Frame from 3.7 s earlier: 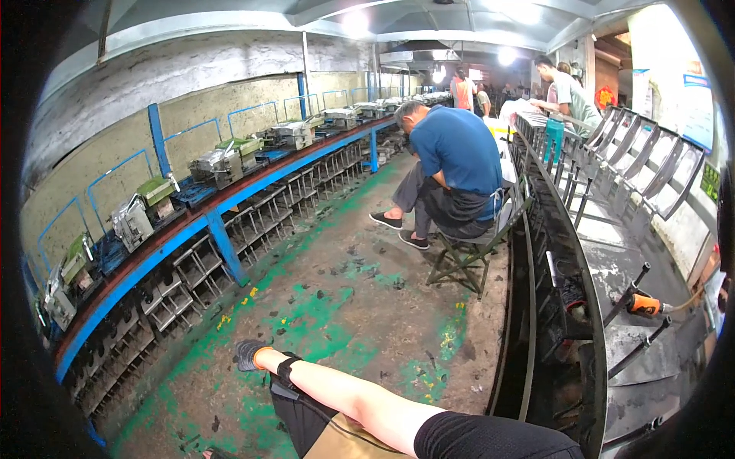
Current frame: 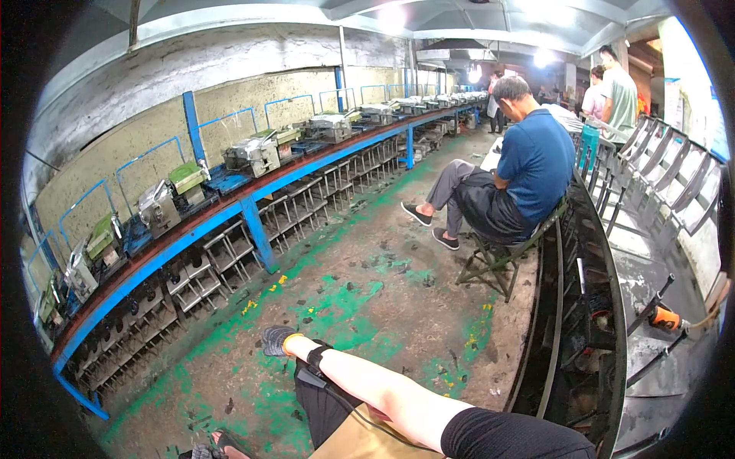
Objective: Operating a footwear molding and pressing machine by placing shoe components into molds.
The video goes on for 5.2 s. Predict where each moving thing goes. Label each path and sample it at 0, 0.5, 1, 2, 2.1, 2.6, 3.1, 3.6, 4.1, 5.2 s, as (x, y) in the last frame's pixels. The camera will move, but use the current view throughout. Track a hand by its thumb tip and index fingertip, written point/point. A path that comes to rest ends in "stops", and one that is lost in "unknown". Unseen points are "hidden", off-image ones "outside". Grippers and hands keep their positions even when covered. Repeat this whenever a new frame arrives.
right hand: (269, 350)/(270, 343) (269, 350)/(272, 343) (263, 349)/(268, 343) (272, 349)/(271, 341) (269, 351)/(269, 343) (266, 354)/(267, 349) (268, 358)/(270, 352) (274, 364)/(277, 356) (222, 360)/(227, 355) (233, 372)/(235, 370)

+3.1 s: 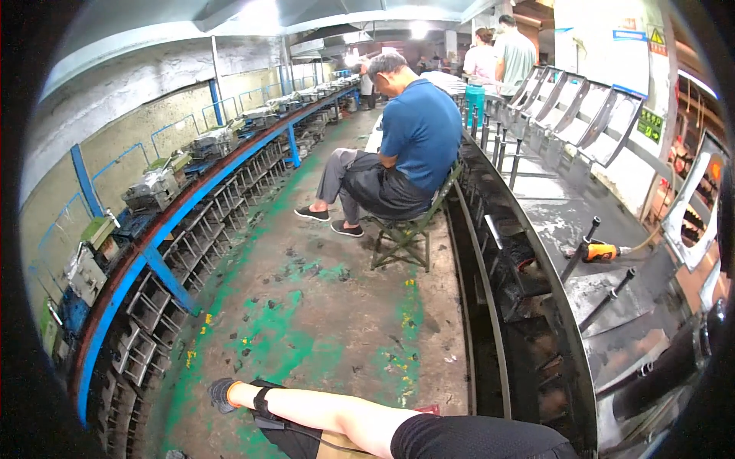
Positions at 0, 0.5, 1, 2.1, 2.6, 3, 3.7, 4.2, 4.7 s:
left hand: (177, 454)/(177, 451) (185, 413)/(187, 411) (181, 427)/(182, 429) (189, 430)/(189, 430) (194, 432)/(195, 431) stops
right hand: (226, 407)/(225, 401) (233, 411)/(232, 402) (189, 426)/(190, 419) (204, 434)/(205, 431) stops

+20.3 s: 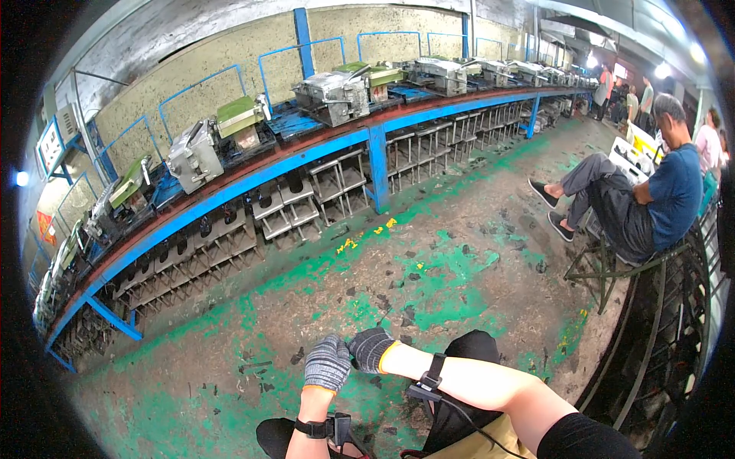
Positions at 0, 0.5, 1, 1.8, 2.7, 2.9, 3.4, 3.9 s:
left hand: (342, 344)/(337, 345) (341, 343)/(337, 344) (338, 347)/(335, 350) (303, 332)/(305, 334) (399, 67)/(400, 71) (439, 111)/(441, 114) (506, 116)/(509, 118) (534, 92)/(534, 96)
right hand: (357, 360)/(359, 352) (357, 360)/(359, 352) (358, 360)/(354, 356) (337, 382)/(341, 378) (523, 253)/(521, 262) (571, 239)/(567, 251) (570, 209)/(568, 216) (583, 136)/(583, 138)

